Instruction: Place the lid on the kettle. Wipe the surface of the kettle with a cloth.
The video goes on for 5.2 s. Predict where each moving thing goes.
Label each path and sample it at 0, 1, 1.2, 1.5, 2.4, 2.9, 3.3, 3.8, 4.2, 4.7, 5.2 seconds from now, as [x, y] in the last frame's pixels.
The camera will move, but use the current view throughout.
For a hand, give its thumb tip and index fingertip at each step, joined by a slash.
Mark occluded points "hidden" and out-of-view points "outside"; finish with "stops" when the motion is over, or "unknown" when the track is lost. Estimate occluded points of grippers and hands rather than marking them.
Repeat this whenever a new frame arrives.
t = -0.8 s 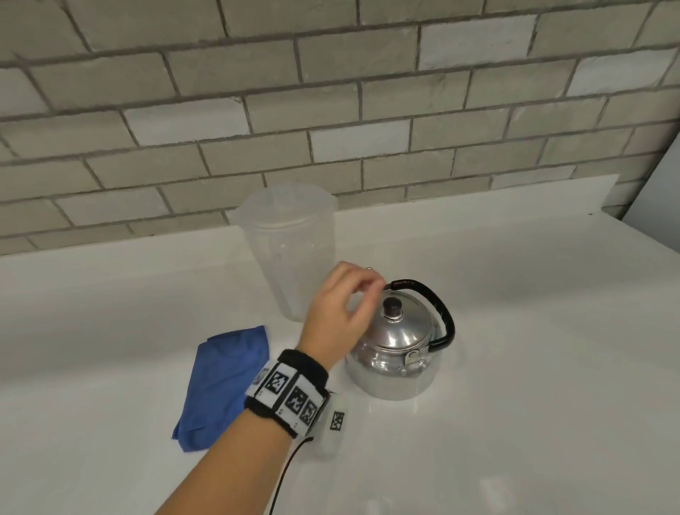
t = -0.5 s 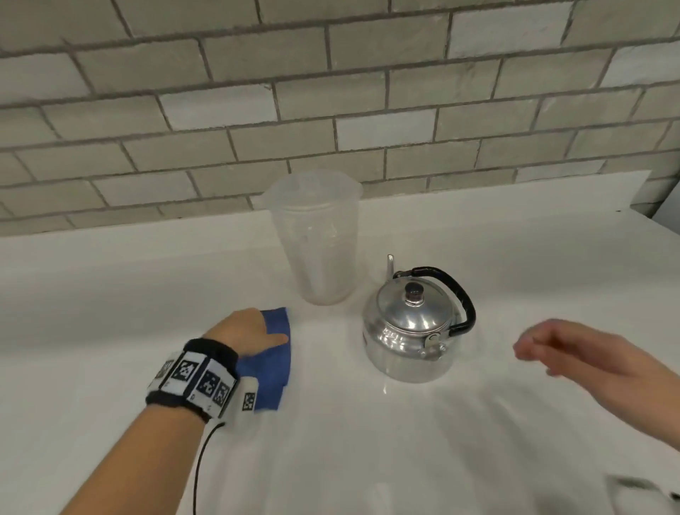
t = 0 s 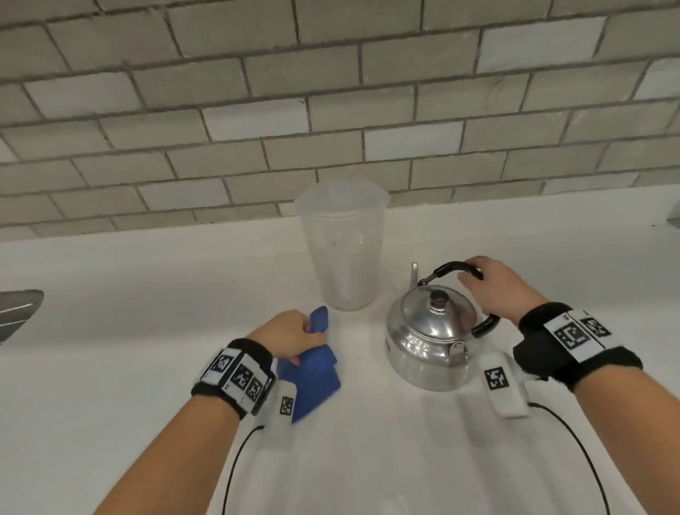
silver kettle with black handle: [433, 338] [435, 338] [430, 337] [430, 339] [422, 326] [427, 333] [433, 328] [430, 329] [434, 331] [430, 325] [429, 320]
blue cloth: [311, 372] [403, 326] [397, 326] [396, 335] [402, 337] [387, 324] [409, 340] [395, 329] [397, 335] [387, 341] [419, 341]
left hand: [321, 340]/[306, 346] [405, 289]/[417, 294] [391, 295]/[406, 303] [388, 296]/[399, 297] [376, 303]/[380, 296] [379, 291]/[394, 297] [383, 304]/[394, 289] [386, 294]/[406, 289] [387, 296]/[401, 285] [360, 329]/[372, 324] [407, 333]/[374, 325]
right hand: [461, 272]/[460, 269] [455, 261]/[443, 261] [458, 266]/[461, 253] [408, 262]/[409, 265] [387, 264]/[419, 259] [417, 254]/[424, 260] [467, 273]/[460, 265] [466, 274]/[463, 262] [436, 317]/[438, 284] [397, 295]/[434, 277] [392, 288]/[420, 269]

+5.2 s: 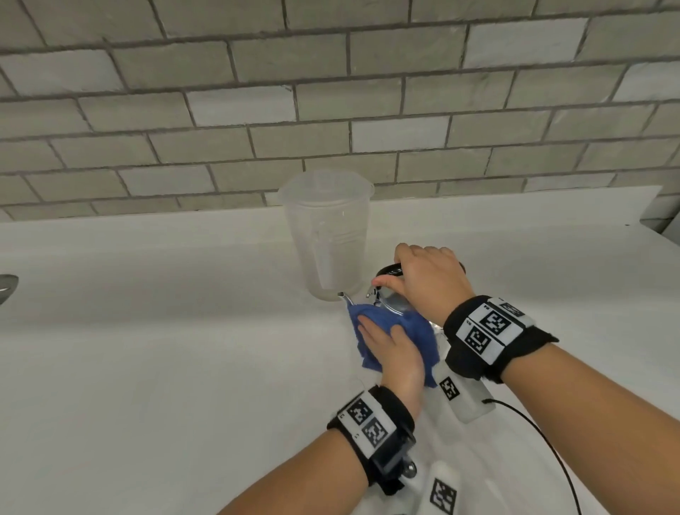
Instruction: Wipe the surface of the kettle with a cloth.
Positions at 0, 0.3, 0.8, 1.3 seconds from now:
silver kettle with black handle: [409, 311] [432, 330] [416, 314] [415, 323]
blue cloth: [398, 331] [411, 332] [408, 334] [313, 350]
left hand: [387, 324]/[355, 316] [379, 307]/[374, 280] [399, 321]/[395, 315] [311, 306]/[299, 283]
right hand: [372, 277]/[400, 260] [382, 287]/[401, 278] [389, 270]/[411, 289] [385, 272]/[411, 291]

